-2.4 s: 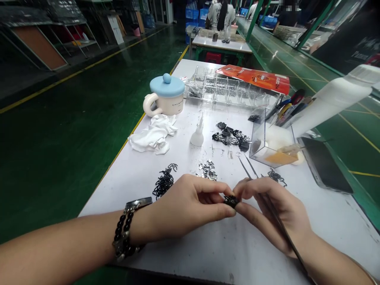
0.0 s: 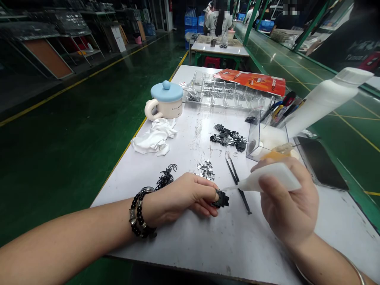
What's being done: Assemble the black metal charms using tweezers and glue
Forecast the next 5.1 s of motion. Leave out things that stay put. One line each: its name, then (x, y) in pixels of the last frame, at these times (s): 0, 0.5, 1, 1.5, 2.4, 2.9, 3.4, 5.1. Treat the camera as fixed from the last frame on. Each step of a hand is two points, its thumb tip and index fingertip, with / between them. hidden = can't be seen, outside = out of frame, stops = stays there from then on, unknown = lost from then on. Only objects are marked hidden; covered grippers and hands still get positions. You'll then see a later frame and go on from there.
small white glue bottle: (268, 179) (270, 180) (279, 187) (270, 190) (202, 142) stops
thin applicator stick: hidden hidden hidden hidden hidden (302, 142) (261, 166) hidden
right hand: (264, 175)/(266, 186) (263, 175)/(265, 186) (278, 182)/(276, 188) (271, 185)/(269, 189) (275, 134)/(294, 118) (304, 139)/(316, 127) (271, 160)/(295, 144) unknown

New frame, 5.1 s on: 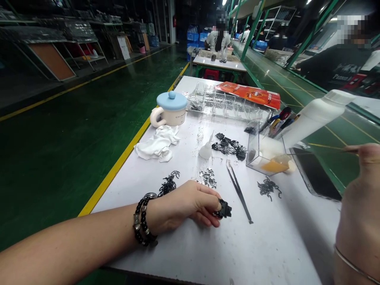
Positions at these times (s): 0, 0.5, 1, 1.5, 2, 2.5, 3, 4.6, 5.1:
thin applicator stick: hidden hidden (278, 178) (261, 186) (255, 184) (255, 184) (256, 185) hidden hidden

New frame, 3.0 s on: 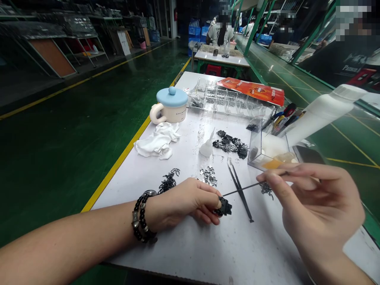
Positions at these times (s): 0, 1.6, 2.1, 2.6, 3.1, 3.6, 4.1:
black metal charm: (224, 207) (224, 207) (226, 209) (226, 205) (226, 205) (231, 212) (227, 207)
thin applicator stick: (258, 184) hidden hidden (278, 156) stops
left hand: (221, 208)/(223, 210) (222, 209)/(224, 210) (224, 212)/(225, 208) (226, 209)/(226, 203) (225, 212)/(226, 209) (215, 210)/(231, 207) (220, 212)/(228, 210)

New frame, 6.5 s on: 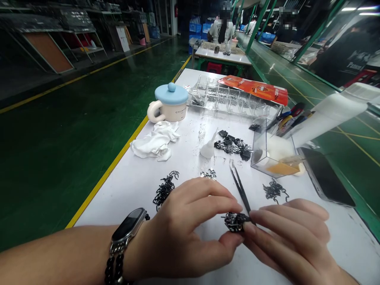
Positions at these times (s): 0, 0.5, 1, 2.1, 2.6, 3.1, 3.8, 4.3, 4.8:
small white glue bottle: (207, 149) (207, 149) (207, 149) (207, 149) (207, 149) (207, 149) (207, 149) (208, 145) (289, 151)
black metal charm: (236, 222) (238, 225) (245, 220) hidden hidden hidden hidden hidden hidden
black and silver metal charm: hidden hidden hidden hidden hidden (231, 149) (213, 177) (218, 187) (223, 197)
left hand: (234, 230)/(243, 212) (236, 233)/(244, 222) (253, 255)/(247, 207) (243, 242)/(242, 200) (236, 230)/(247, 208) (230, 222)/(241, 209) (218, 189)/(220, 168) (222, 198)/(223, 177) (231, 209)/(225, 188)

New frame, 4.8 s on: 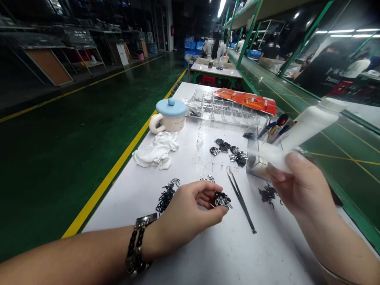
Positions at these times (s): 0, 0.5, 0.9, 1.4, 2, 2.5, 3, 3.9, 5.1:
small white glue bottle: (275, 157) (285, 190) (281, 191) (280, 191) (280, 190) (240, 161) (197, 151) stops
black and silver metal charm: (222, 200) (229, 210) (229, 211) (229, 211) (229, 211) (229, 213) (233, 231) (234, 214) (235, 218)
left hand: (230, 210)/(224, 192) (236, 222)/(229, 205) (237, 222)/(229, 206) (237, 222)/(230, 206) (236, 221)/(229, 205) (235, 225)/(230, 207) (238, 249)/(237, 226) (238, 233)/(239, 205) (230, 228)/(240, 208)
right hand: (286, 152)/(285, 167) (278, 184)/(276, 183) (274, 185)/(275, 189) (274, 185)/(277, 191) (275, 184)/(278, 192) (241, 156)/(251, 156) (212, 169)/(212, 165) (232, 183)/(232, 188) (238, 187)/(239, 181)

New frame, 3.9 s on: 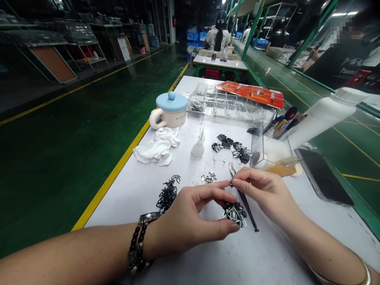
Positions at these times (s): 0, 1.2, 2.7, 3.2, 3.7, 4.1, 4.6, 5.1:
black and silver metal charm: (235, 214) (235, 217) (227, 200) (229, 201) (228, 202) (230, 204) (232, 207) (235, 208)
tiny silver metal piece: (230, 184) (236, 183) (233, 195) (234, 198) (233, 199) (234, 200) (236, 203) (239, 205)
left hand: (238, 233)/(240, 204) (229, 227)/(241, 207) (231, 211)/(227, 190) (230, 214)/(227, 191) (231, 215)/(227, 194) (229, 216)/(230, 194) (234, 221)/(235, 198) (235, 223)/(241, 200)
right hand: (234, 181)/(233, 186) (239, 185)/(241, 179) (237, 198)/(238, 200) (243, 202)/(240, 203) (242, 204)/(240, 205) (242, 205)/(241, 208) (246, 208)/(249, 218) (247, 209)/(250, 218)

